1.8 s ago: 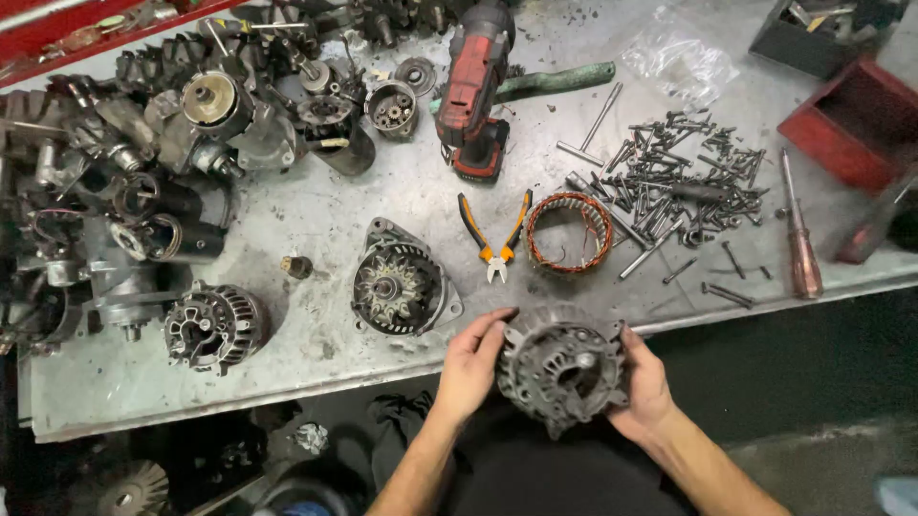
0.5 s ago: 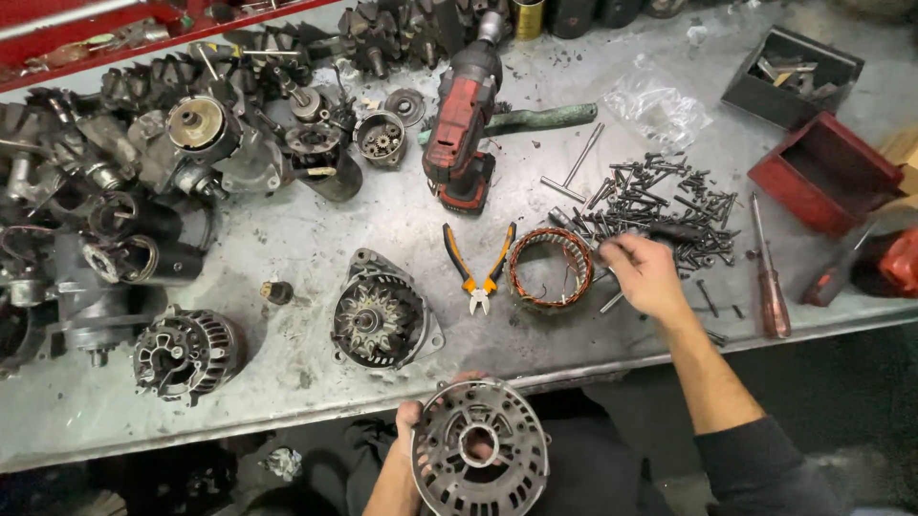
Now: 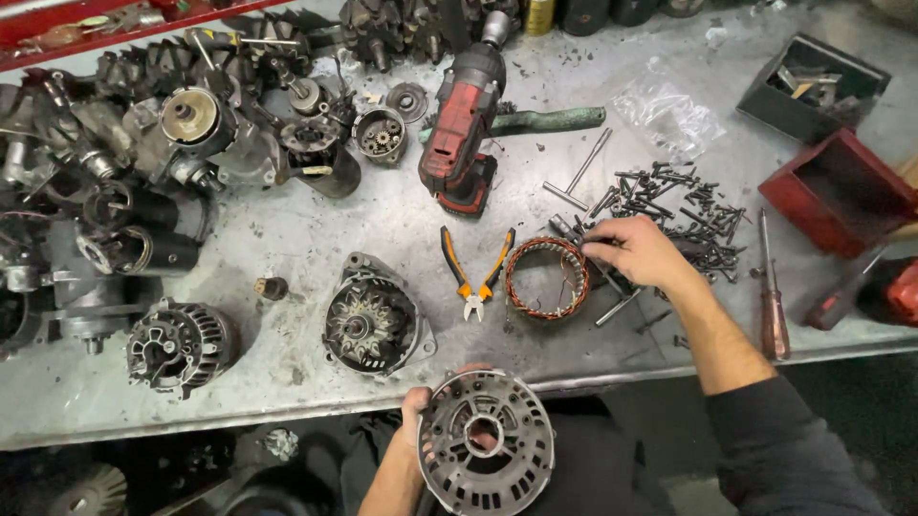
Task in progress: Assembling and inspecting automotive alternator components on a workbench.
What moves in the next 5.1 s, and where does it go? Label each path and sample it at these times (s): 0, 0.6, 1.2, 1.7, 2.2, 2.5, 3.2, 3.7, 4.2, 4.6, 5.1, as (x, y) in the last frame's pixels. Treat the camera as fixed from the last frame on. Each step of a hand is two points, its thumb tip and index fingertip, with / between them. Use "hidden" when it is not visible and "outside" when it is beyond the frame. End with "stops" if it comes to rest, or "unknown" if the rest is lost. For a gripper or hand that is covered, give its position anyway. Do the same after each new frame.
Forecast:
round slotted aluminium alternator housing: (485, 441) (483, 438) (484, 448) (485, 421) (531, 388) (564, 381) (558, 409) stops
copper-wound stator ring: (546, 278) (546, 278) (546, 278) (546, 278) (546, 278) (546, 278) (544, 278) (567, 249) stops
left hand: (426, 391)/(493, 370) (416, 393)/(469, 369) (421, 397)/(469, 387) (415, 388)/(457, 368) (480, 356)/(510, 357) (512, 346)/(500, 333) (510, 321)/(529, 303) (575, 302)/(567, 283) (574, 312)/(571, 298) (570, 312)/(560, 296) (558, 305)/(559, 286)
right hand: (591, 248)/(590, 237) (596, 266)/(589, 253) (595, 247)/(574, 230) (605, 256)/(619, 232) (572, 382)/(563, 365) (604, 370)/(601, 350) (552, 338)/(564, 321) (591, 284)/(594, 277) (617, 287)/(617, 281) (586, 271)/(587, 278) (564, 304)/(572, 304)

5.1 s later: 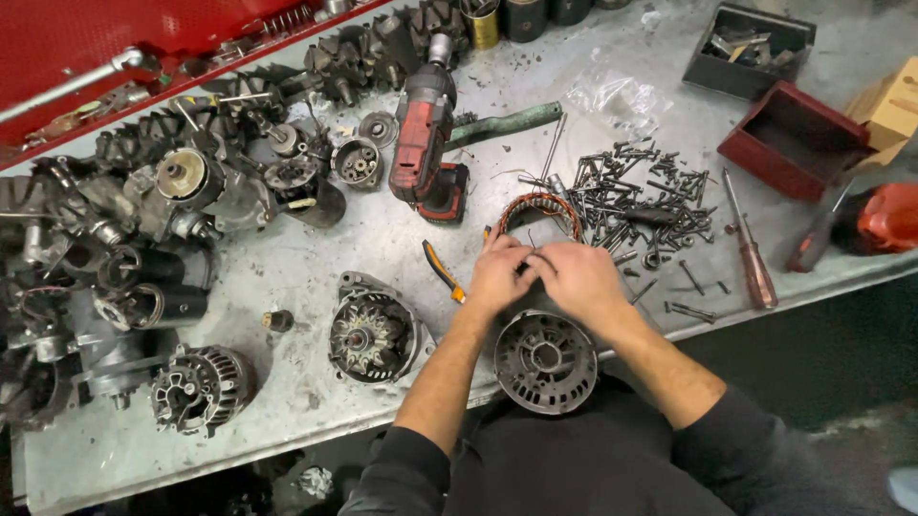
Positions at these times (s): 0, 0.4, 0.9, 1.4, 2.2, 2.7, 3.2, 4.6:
left hand: (537, 271)/(535, 253) (551, 271)/(536, 260) (552, 266)/(537, 253) (536, 209)/(541, 215) (578, 194)/(574, 191) (580, 191)/(574, 189) (572, 190)/(577, 177) (540, 151)/(535, 146)
right hand: (533, 259)/(542, 260) (567, 238)/(570, 223) (574, 233)/(575, 222) (575, 226)/(570, 217) (576, 210)/(577, 200) (572, 227)/(573, 213) (570, 202)/(572, 198) (545, 167)/(546, 164)

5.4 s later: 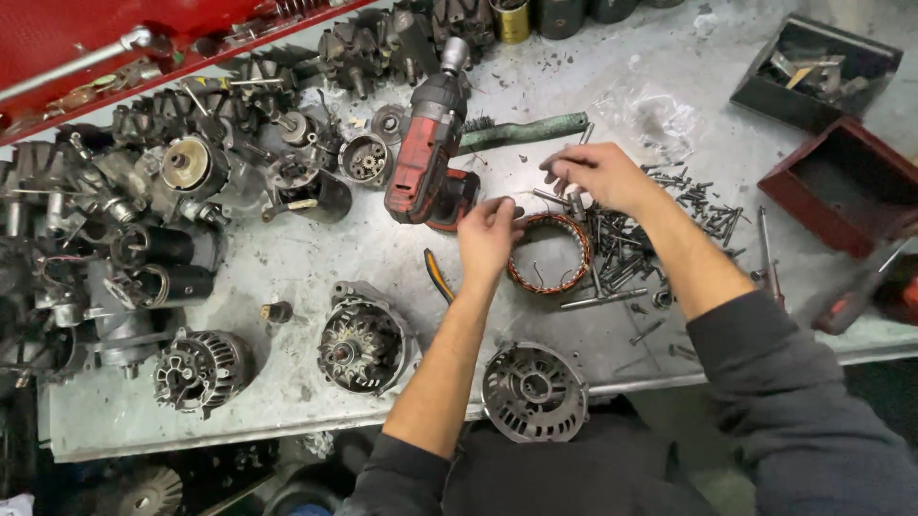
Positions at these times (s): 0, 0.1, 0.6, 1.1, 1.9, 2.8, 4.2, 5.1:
left hand: (509, 202)/(511, 199) (512, 191)/(516, 192) (523, 183)/(519, 187) (522, 191)/(519, 177) (552, 208)/(536, 178) (536, 205)/(534, 195) (538, 212)/(532, 211) (539, 216)/(532, 201)
right hand: (560, 162)/(547, 164) (542, 172)/(531, 166) (535, 188)/(529, 183) (544, 200)/(534, 195) (558, 198)/(549, 195) (543, 184)/(548, 186) (543, 190)/(549, 192) (531, 197)/(554, 188)

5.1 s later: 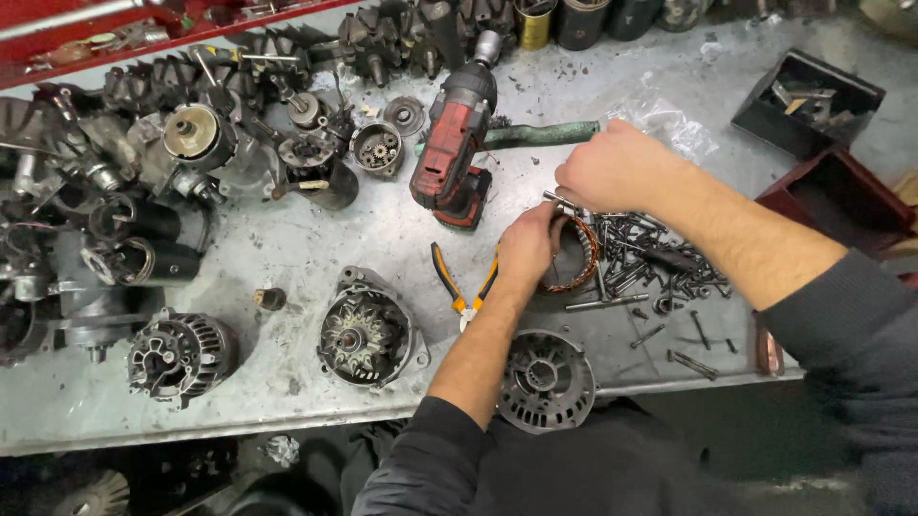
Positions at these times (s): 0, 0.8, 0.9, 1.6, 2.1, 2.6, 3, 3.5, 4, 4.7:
copper-wound stator ring: (559, 254) (566, 259) (566, 259) (582, 248) (601, 322) (508, 435) (460, 484) outside outside (478, 511)
left hand: (564, 219)/(556, 204) (531, 249)/(512, 224) (499, 280)/(487, 256) (557, 295)/(561, 275) (572, 391)/(567, 343) outside/(480, 461) outside (451, 505)/(465, 456) outside/(482, 515) (458, 468)/(470, 453)
right hand: (569, 197)/(590, 190) (666, 292)/(669, 291) (669, 298)/(671, 298) (638, 301)/(639, 299) (673, 302)/(619, 280) (586, 391)/(524, 368) (529, 441)/(479, 411) (545, 459)/(462, 447) outside/(475, 442) (502, 478)/(486, 419)

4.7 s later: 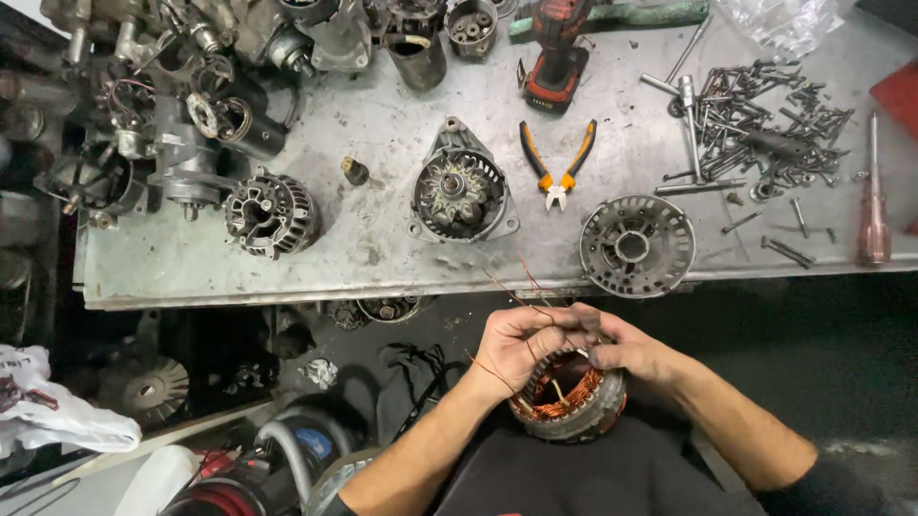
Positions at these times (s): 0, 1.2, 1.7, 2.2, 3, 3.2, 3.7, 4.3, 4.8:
copper-wound stator ring: (568, 384) (563, 382) (582, 375) (640, 329) (728, 247) (774, 222) (694, 209) (680, 216) (669, 211)
left hand: (558, 334)/(570, 323) (556, 290)/(583, 275) (546, 377)/(532, 381) (561, 262)/(627, 269) (651, 244)/(720, 234) (659, 346)/(668, 360) (645, 242)/(621, 187) (648, 260)/(608, 213) (636, 258)/(596, 215)
right hand: (591, 359)/(565, 315) (592, 367)/(565, 341) (637, 348)/(578, 323) (624, 368)/(641, 332) (825, 248)/(753, 192) (882, 203)/(771, 152) (758, 170)/(662, 159) (728, 173)/(648, 160) (713, 160)/(621, 174)

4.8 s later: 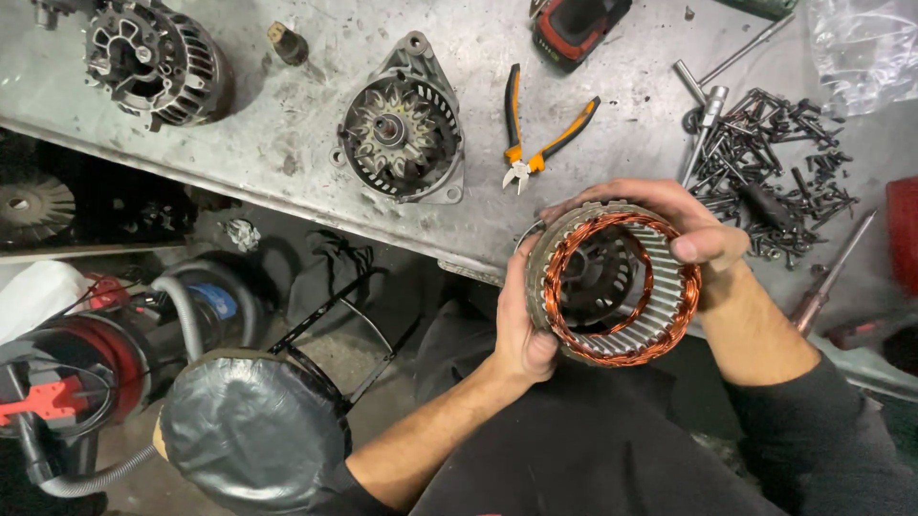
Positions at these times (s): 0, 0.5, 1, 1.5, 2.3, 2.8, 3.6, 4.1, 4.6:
left hand: (544, 343)/(542, 233) (495, 293)/(540, 235) (531, 242)/(534, 225) (574, 250)/(588, 216) (565, 249)/(572, 213) (565, 243)/(572, 219) (567, 253)/(575, 216) stops
right hand: (692, 253)/(585, 206) (698, 261)/(612, 206) (697, 247)/(592, 206) (681, 238)/(590, 211) (651, 238)/(570, 207) (653, 239)/(574, 205) (659, 241)/(569, 211) (669, 226)/(585, 201) (659, 233)/(577, 205)

